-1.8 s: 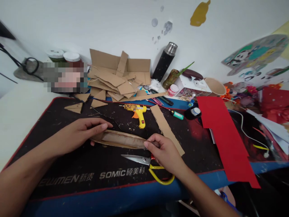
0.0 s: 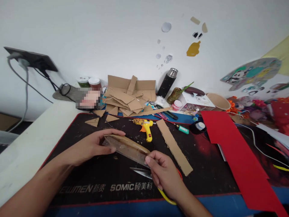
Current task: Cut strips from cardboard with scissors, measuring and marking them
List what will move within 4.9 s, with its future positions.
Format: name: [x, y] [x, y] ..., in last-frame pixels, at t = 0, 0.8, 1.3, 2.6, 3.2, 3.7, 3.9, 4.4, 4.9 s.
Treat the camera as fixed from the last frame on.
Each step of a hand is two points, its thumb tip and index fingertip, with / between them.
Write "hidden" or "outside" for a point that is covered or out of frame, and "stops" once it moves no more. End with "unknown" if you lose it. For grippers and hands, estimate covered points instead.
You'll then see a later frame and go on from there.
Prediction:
boat-shaped cardboard hull: [127, 145] [126, 146] [107, 130] [121, 126] stops
clear plastic ruler: [127, 151] [127, 152] [127, 157] [137, 159] [146, 150] [153, 154] [154, 150] [139, 156] [138, 149]
long cardboard strip with torn edge: [173, 146] [173, 146] [173, 146] [173, 146] [170, 144] [175, 142] [161, 145] [149, 144] [146, 151]
left hand: [118, 149]/[124, 135] [118, 149]/[124, 135] [97, 131]/[98, 119] unknown
right hand: [145, 155]/[148, 165] [145, 155]/[148, 166] [150, 160]/[152, 169] [155, 163]/[154, 171] [176, 155]/[181, 148] [178, 157]/[183, 160] [172, 165]/[178, 165] [159, 169]/[168, 166] [154, 181]/[158, 175]

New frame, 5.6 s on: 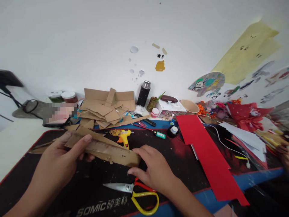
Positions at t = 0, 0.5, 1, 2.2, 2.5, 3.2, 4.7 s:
clear plastic ruler: [98, 148] [96, 152] [106, 142] [124, 122] [131, 125] stops
long cardboard strip with torn edge: [105, 148] [98, 152] [110, 142] [131, 121] [137, 123] stops
left hand: [94, 136]/[86, 146] [82, 142]/[76, 146] [98, 131]/[96, 135] [114, 117]/[110, 121] [121, 122]/[118, 123] [121, 121]/[118, 124] [120, 121]/[116, 124]
right hand: [127, 171]/[132, 153] [132, 156]/[133, 155] [128, 152]/[132, 157] [143, 123]/[139, 133] [143, 123]/[141, 136] [145, 122]/[142, 136] [144, 123]/[143, 138]

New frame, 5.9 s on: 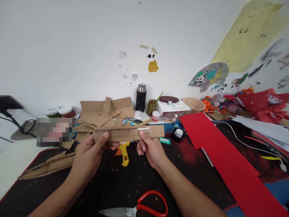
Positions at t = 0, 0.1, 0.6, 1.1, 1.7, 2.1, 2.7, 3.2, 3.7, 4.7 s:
long cardboard strip with torn edge: [130, 133] [129, 134] [129, 133] [127, 134] [124, 132] [123, 132] [125, 132] stops
left hand: [112, 133]/[111, 136] [113, 133]/[111, 136] [113, 133]/[111, 135] [112, 133]/[111, 134] [110, 131]/[107, 132] [111, 133]/[107, 134] [110, 133]/[106, 135] [109, 132]/[109, 135] [108, 132]/[110, 135] [109, 133]/[107, 137]

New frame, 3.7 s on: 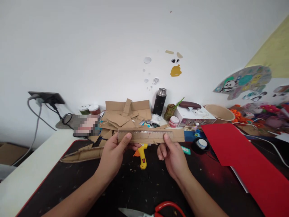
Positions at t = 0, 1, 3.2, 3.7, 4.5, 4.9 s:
clear plastic ruler: [145, 137] [144, 136] [126, 129] [129, 134] [128, 135] [127, 137]
long cardboard strip with torn edge: [151, 136] [150, 135] [132, 131] [132, 135] [130, 135] [128, 136]
left hand: [134, 133]/[134, 135] [135, 133]/[131, 137] [121, 126]/[114, 121] [123, 128]/[117, 132] [125, 129]/[116, 131] [121, 129]/[113, 133]
right hand: [164, 132]/[166, 156] [166, 133]/[164, 157] [176, 130]/[162, 136] [154, 140]/[154, 142] [151, 143]/[152, 146] [150, 145]/[150, 147]

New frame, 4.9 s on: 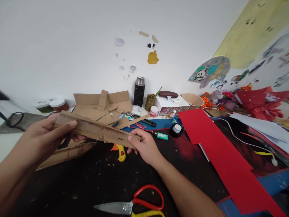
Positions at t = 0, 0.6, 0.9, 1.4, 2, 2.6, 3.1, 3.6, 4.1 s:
clear plastic ruler: [96, 132] [103, 130] [104, 129] [101, 131] [95, 133] [97, 133] [95, 134] [97, 135] [98, 134]
long cardboard strip with torn edge: [98, 131] [105, 131] [106, 130] [104, 132] [98, 133] [99, 133] [96, 134] [99, 135] [100, 135]
left hand: [85, 124]/[76, 130] [82, 120]/[84, 125] [92, 123]/[100, 130] [101, 126]/[104, 133] [104, 130]/[107, 134] [107, 130]/[107, 139] [108, 131]/[108, 140] [106, 130]/[108, 138] [107, 130]/[109, 137]

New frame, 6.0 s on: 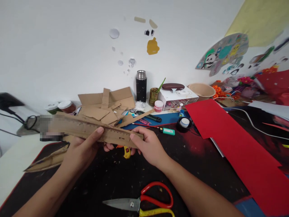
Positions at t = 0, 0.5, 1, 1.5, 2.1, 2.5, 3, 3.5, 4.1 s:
clear plastic ruler: [96, 132] [93, 131] [91, 129] [90, 130] [93, 129] [92, 129] [92, 130] [97, 132] [98, 135]
long cardboard strip with torn edge: [96, 132] [94, 131] [91, 130] [90, 131] [93, 130] [92, 130] [92, 130] [98, 133] [99, 136]
left hand: [111, 130]/[109, 137] [108, 130]/[108, 136] [106, 133]/[105, 137] [104, 132]/[104, 139] [107, 131]/[106, 138] [107, 132]/[107, 138] [109, 131]/[106, 138] [105, 130]/[107, 140] [105, 129]/[108, 144]
right hand: [128, 136]/[129, 139] [128, 136]/[129, 139] [126, 138]/[126, 144] [125, 140]/[125, 145] [126, 139]/[126, 145] [126, 138]/[126, 144] [126, 139]/[126, 144] [125, 139]/[125, 145] [123, 139]/[126, 147]

